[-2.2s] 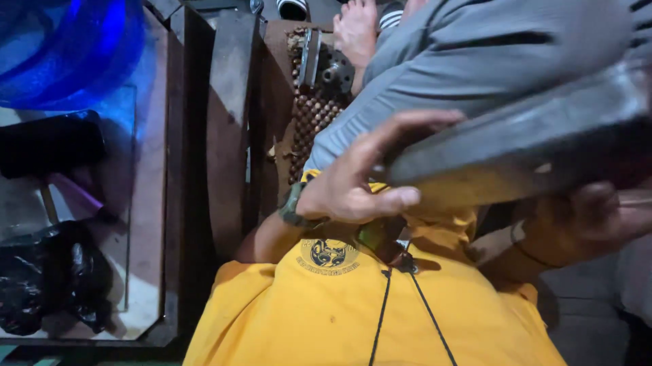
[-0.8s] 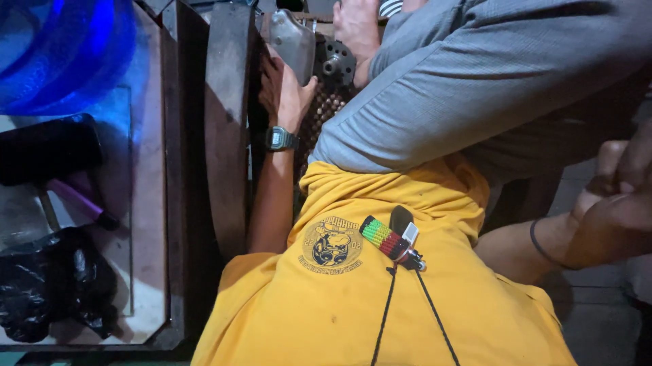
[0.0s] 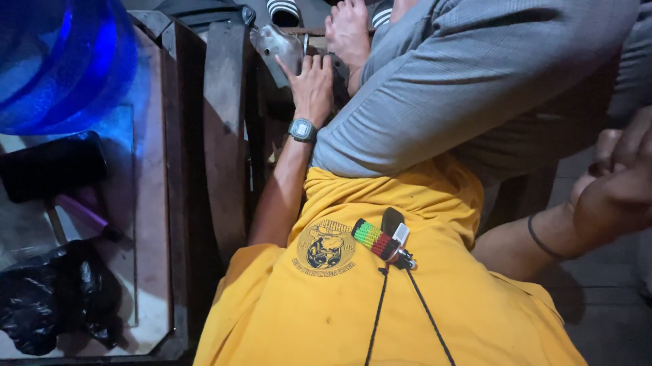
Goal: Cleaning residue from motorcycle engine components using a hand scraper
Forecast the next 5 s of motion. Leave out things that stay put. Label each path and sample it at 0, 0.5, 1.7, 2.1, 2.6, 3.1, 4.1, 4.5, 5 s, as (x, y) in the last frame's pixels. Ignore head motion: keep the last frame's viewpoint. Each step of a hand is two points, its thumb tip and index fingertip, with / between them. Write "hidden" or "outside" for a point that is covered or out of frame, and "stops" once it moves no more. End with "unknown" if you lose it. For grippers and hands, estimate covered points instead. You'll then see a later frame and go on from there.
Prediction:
round metal plate with holes: (338, 73) (336, 56) (418, 75) (402, 62) (388, 69) (388, 73) (396, 79) (390, 86) (393, 80)
red-handled brush: hidden hidden (612, 84) (472, 74) (411, 94) (436, 74) (410, 100) (420, 81) (411, 81)
left hand: (323, 77)/(328, 68) (332, 62)/(327, 49) (300, 18)/outside (347, 32)/(401, 14) (340, 46)/(389, 27) (338, 52)/(380, 28) (340, 58)/(389, 35) (342, 54)/(390, 34) (346, 52)/(398, 32)
right hand: (646, 134)/(633, 174) outside/(639, 100) (579, 109)/(605, 108) (480, 96)/(490, 78) (427, 110)/(430, 99) (445, 93)/(449, 83) (428, 107)/(431, 92) (430, 96)/(431, 84) (422, 97)/(424, 87)

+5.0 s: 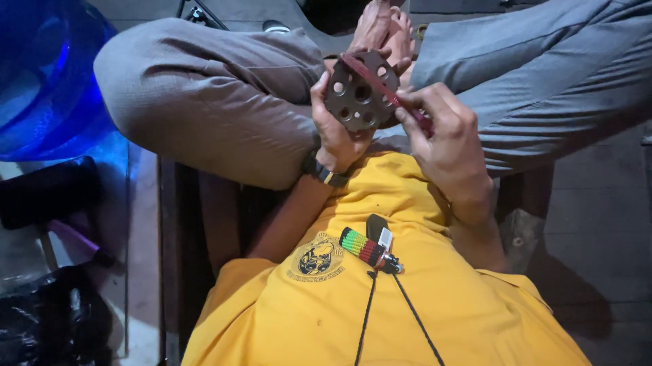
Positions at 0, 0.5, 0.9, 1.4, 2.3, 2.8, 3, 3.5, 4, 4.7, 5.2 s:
red-handled brush: (388, 95) (390, 97) (376, 107) (386, 100) (386, 96) (395, 89) (388, 97) (384, 101) (393, 91) (381, 101) (395, 89)
right hand: (400, 110)/(401, 100) (399, 112)/(403, 100) (390, 119)/(393, 108) (395, 111)/(398, 101) (398, 111)/(400, 102) (402, 109)/(407, 99) (398, 112)/(401, 101) (397, 114)/(401, 103) (402, 110)/(404, 100) (395, 115)/(396, 100) (403, 107)/(405, 97)

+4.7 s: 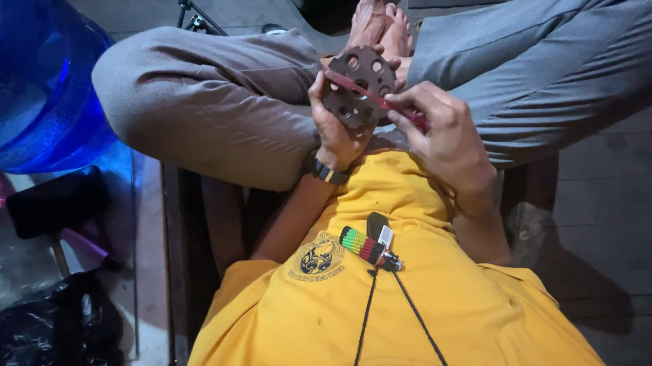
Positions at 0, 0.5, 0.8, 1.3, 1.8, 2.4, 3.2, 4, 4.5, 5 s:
red-handled brush: (377, 100) (391, 87) (392, 87) (392, 91) (389, 102) (397, 96) (407, 89) (393, 110) (402, 101) (403, 101)
left hand: (324, 71)/(374, 50) (323, 71)/(377, 50) (324, 72)/(377, 52) (325, 75)/(363, 58) (326, 72)/(380, 54) (325, 71)/(381, 52) (322, 73)/(362, 59) (317, 73)/(370, 51) stops
right hand: (391, 113)/(392, 98) (399, 104)/(400, 94) (398, 105)/(403, 94) (399, 110)/(400, 96) (401, 114)/(403, 103) (407, 110)/(409, 99) (417, 107)/(421, 99) (411, 123)/(407, 110) (414, 118)/(414, 107) (414, 122)/(413, 109)

